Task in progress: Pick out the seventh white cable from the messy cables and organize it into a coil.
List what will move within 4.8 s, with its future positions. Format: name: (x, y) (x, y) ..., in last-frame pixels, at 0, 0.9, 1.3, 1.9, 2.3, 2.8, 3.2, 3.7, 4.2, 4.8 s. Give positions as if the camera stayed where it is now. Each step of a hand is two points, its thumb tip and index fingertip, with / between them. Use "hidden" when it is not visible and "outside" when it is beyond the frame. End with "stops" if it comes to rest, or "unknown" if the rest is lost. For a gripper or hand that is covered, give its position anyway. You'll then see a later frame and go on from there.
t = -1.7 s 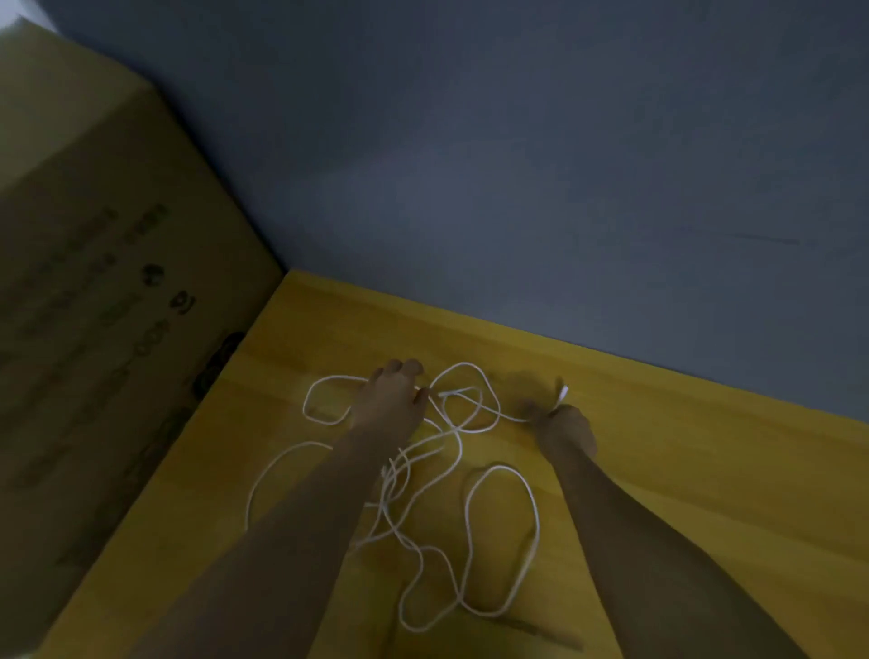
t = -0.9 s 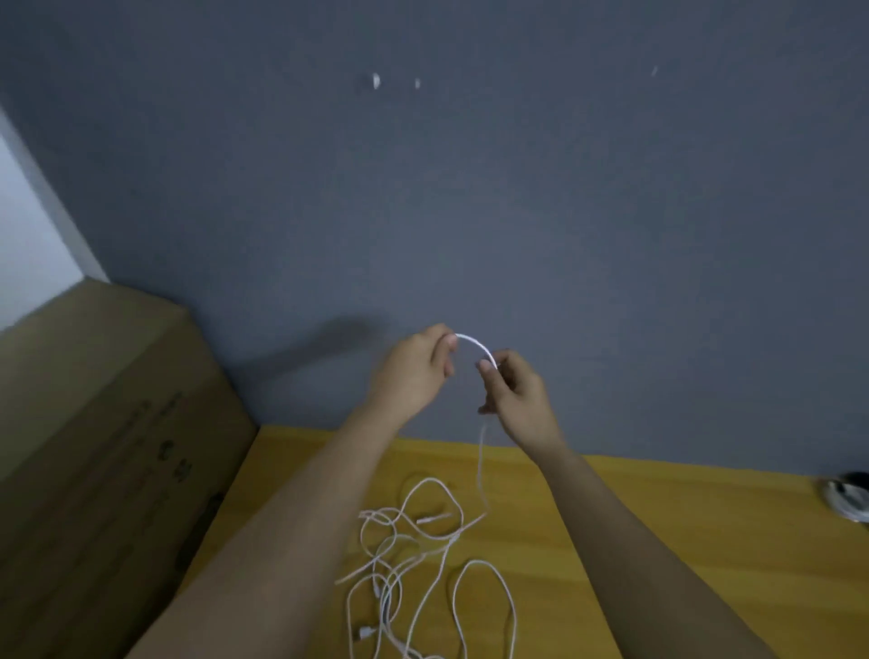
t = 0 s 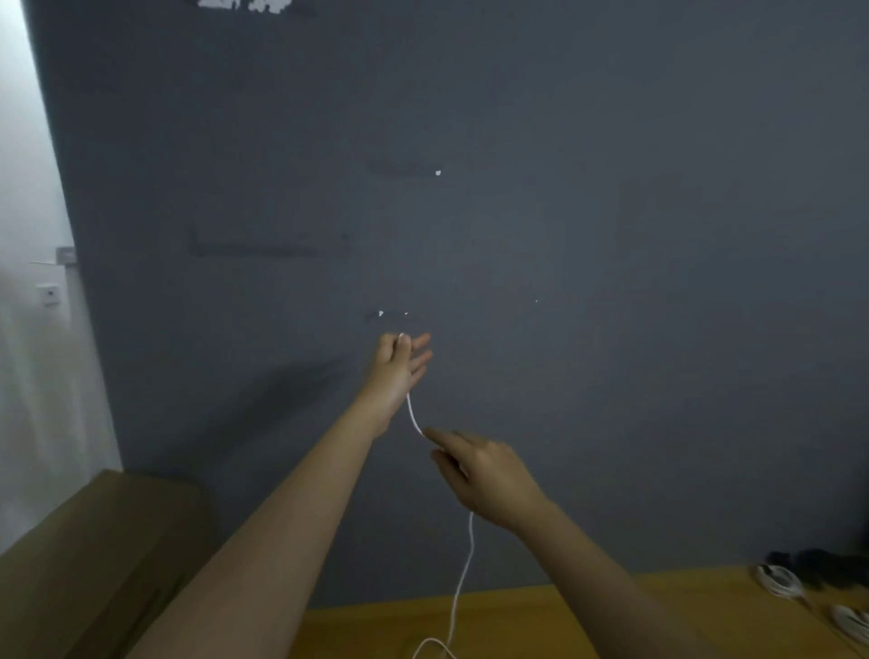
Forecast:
white cable: (441, 462) (476, 485) (461, 526) (502, 531) (476, 555) (511, 527) (486, 476) (501, 491) (485, 471) (463, 482)
left hand: (407, 335)/(418, 346) (436, 417)/(452, 449) (461, 469)/(474, 471) (497, 516)/(500, 545) (483, 528)/(483, 545) (510, 510)/(500, 554) (483, 468)/(493, 475) (512, 489)/(487, 514) (498, 445)/(497, 468) (483, 493)/(467, 505)
right hand: (435, 452)/(425, 429) (459, 438)/(454, 453) (456, 569)/(451, 570) (512, 520)/(505, 521) (476, 627)/(463, 637) (521, 496)/(521, 499) (489, 562)/(478, 575) (522, 493)/(517, 497) (491, 488)/(484, 512) (480, 548)/(479, 563)

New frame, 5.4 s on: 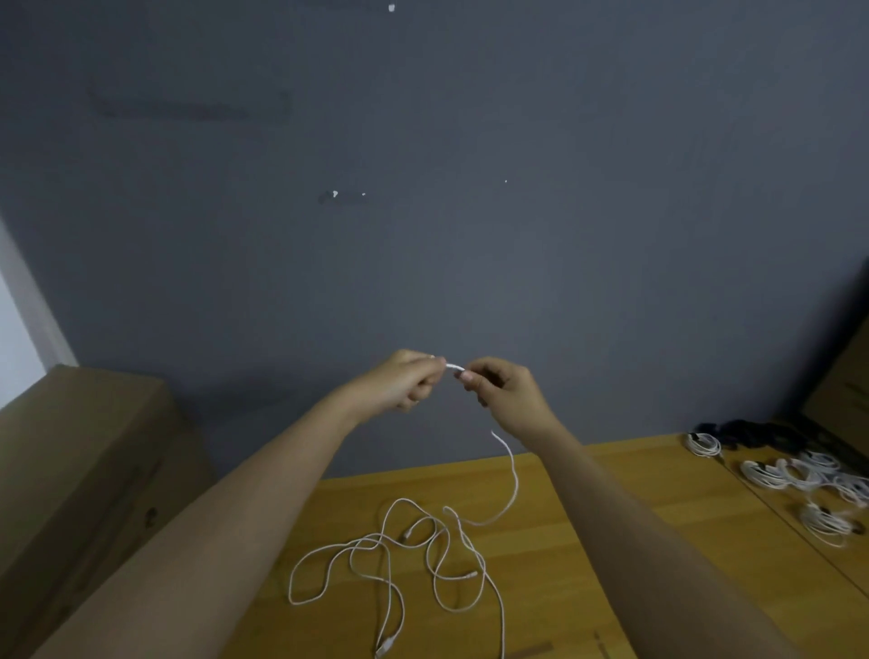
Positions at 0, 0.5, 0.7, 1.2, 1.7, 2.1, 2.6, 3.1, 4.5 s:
white cable: (451, 367) (433, 331) (435, 343) (378, 332) (427, 374) (402, 352) (391, 397) (410, 363) (425, 415)
left hand: (447, 363)/(431, 383) (424, 320)/(424, 340) (437, 308)/(433, 331) (403, 335)/(404, 348) (428, 342)/(415, 376) (418, 345)/(413, 355) (418, 396)/(397, 413) (400, 329)/(404, 369) (430, 403)/(412, 431)
right hand: (461, 375)/(461, 385) (479, 329)/(475, 346) (445, 349)/(444, 374) (412, 406)/(409, 413) (465, 363)/(459, 363) (405, 430)/(394, 427) (430, 420)/(428, 428) (435, 395)/(420, 390) (459, 381)/(450, 385)

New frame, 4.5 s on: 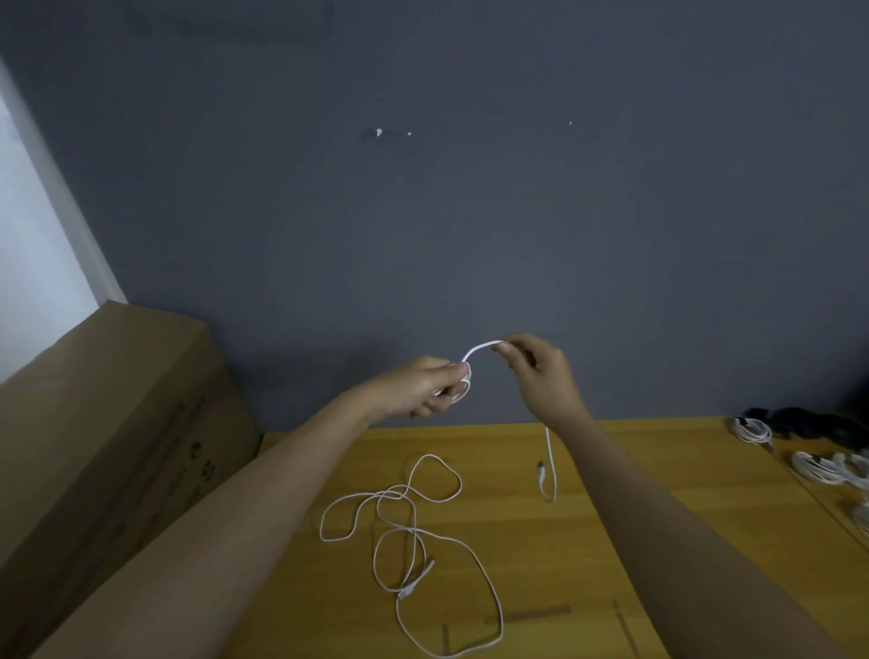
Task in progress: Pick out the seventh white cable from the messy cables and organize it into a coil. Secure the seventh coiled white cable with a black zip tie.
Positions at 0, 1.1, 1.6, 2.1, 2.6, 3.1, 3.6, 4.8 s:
white cable: (463, 378) (415, 331) (462, 370) (455, 347) (458, 388) (492, 345) (509, 413) (861, 515)
left hand: (470, 366)/(450, 393) (439, 341)/(427, 358) (471, 365)/(444, 383) (444, 308)/(426, 352) (459, 341)/(461, 366) (475, 312)/(489, 344) (500, 366)/(501, 392) (769, 447)/(756, 451)
right hand: (501, 344)/(491, 348) (447, 382)/(446, 380) (505, 337)/(497, 338) (457, 347)/(445, 352) (459, 359)/(476, 380) (505, 313)/(493, 335) (522, 376)/(507, 387) outside/(865, 503)

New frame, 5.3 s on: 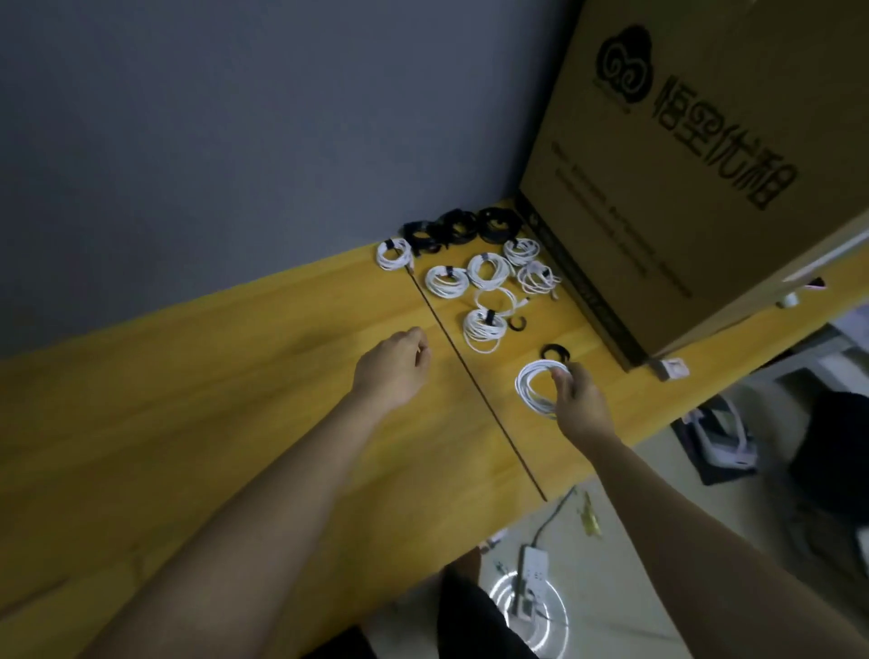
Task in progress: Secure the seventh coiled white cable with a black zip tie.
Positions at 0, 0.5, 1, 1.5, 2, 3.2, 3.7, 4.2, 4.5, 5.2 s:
white cable: (542, 387) (588, 369) (577, 326) (572, 332) (563, 319) (489, 299) (494, 280) (502, 246) (502, 232) (502, 231)
black cable tie: (517, 323) (517, 323) (526, 322) (525, 327) (525, 334) (456, 302) (455, 258) (481, 221) (476, 209) (490, 204)
left hand: (422, 343)/(419, 348) (528, 346)/(523, 352) (534, 335)/(532, 324) (523, 341)/(516, 325) (529, 327)/(533, 328) (462, 302)/(449, 260) (472, 257)/(465, 260) (493, 229)/(492, 214) (485, 206)/(502, 200) (489, 199)/(486, 190)
right hand: (554, 369)/(550, 374) (602, 352)/(595, 360) (587, 310)/(583, 321) (580, 314)/(576, 324) (568, 299)/(563, 310) (495, 269)/(485, 301) (499, 247)/(486, 262) (496, 217)/(478, 216) (496, 214)/(483, 189) (513, 197)/(501, 192)

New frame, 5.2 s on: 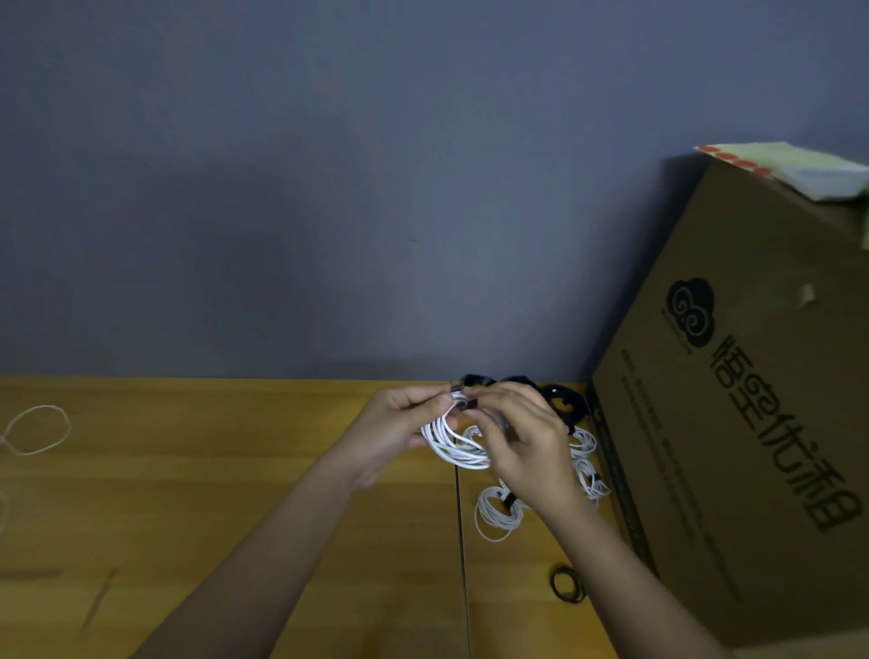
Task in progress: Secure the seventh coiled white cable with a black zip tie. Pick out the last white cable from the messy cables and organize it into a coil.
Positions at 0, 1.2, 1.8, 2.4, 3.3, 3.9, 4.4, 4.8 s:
white cable: (458, 433) (468, 455) (480, 447) (517, 487) (495, 480) (566, 478) (552, 500) (541, 495)
black cable tie: (466, 402) (479, 391) (484, 402) (519, 431) (483, 458) (566, 467) (543, 493) (543, 489)
left hand: (452, 401)/(463, 389) (469, 401)/(490, 390) (475, 395)/(459, 372) (514, 425)/(496, 415) (479, 461)/(482, 455) (504, 468)/(501, 466) (532, 520)/(518, 469) (501, 515)/(480, 482)
right hand: (473, 407)/(468, 398) (482, 390)/(477, 397) (489, 398)/(474, 381) (511, 438)/(495, 426) (506, 473)/(496, 452) (590, 479)/(587, 472) (563, 500)/(578, 491) (541, 495)/(558, 473)

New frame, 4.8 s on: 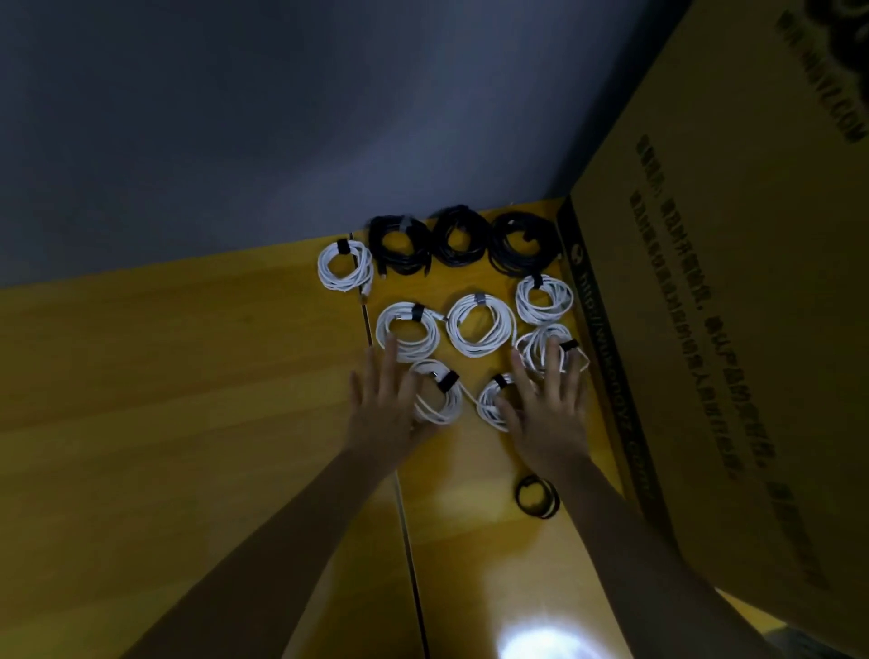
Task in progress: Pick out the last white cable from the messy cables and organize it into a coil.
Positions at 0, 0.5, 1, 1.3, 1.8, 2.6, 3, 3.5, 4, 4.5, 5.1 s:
white cable: (500, 402) (503, 390) (525, 437) hidden hidden hidden hidden hidden hidden hidden hidden
left hand: (445, 428)/(412, 383) (437, 403)/(430, 330) (95, 448)/(59, 416) outside outside outside unknown
right hand: (499, 394)/(520, 351) (500, 374)/(519, 326) (323, 384)/(321, 337) (0, 446)/outside outside outside outside unknown

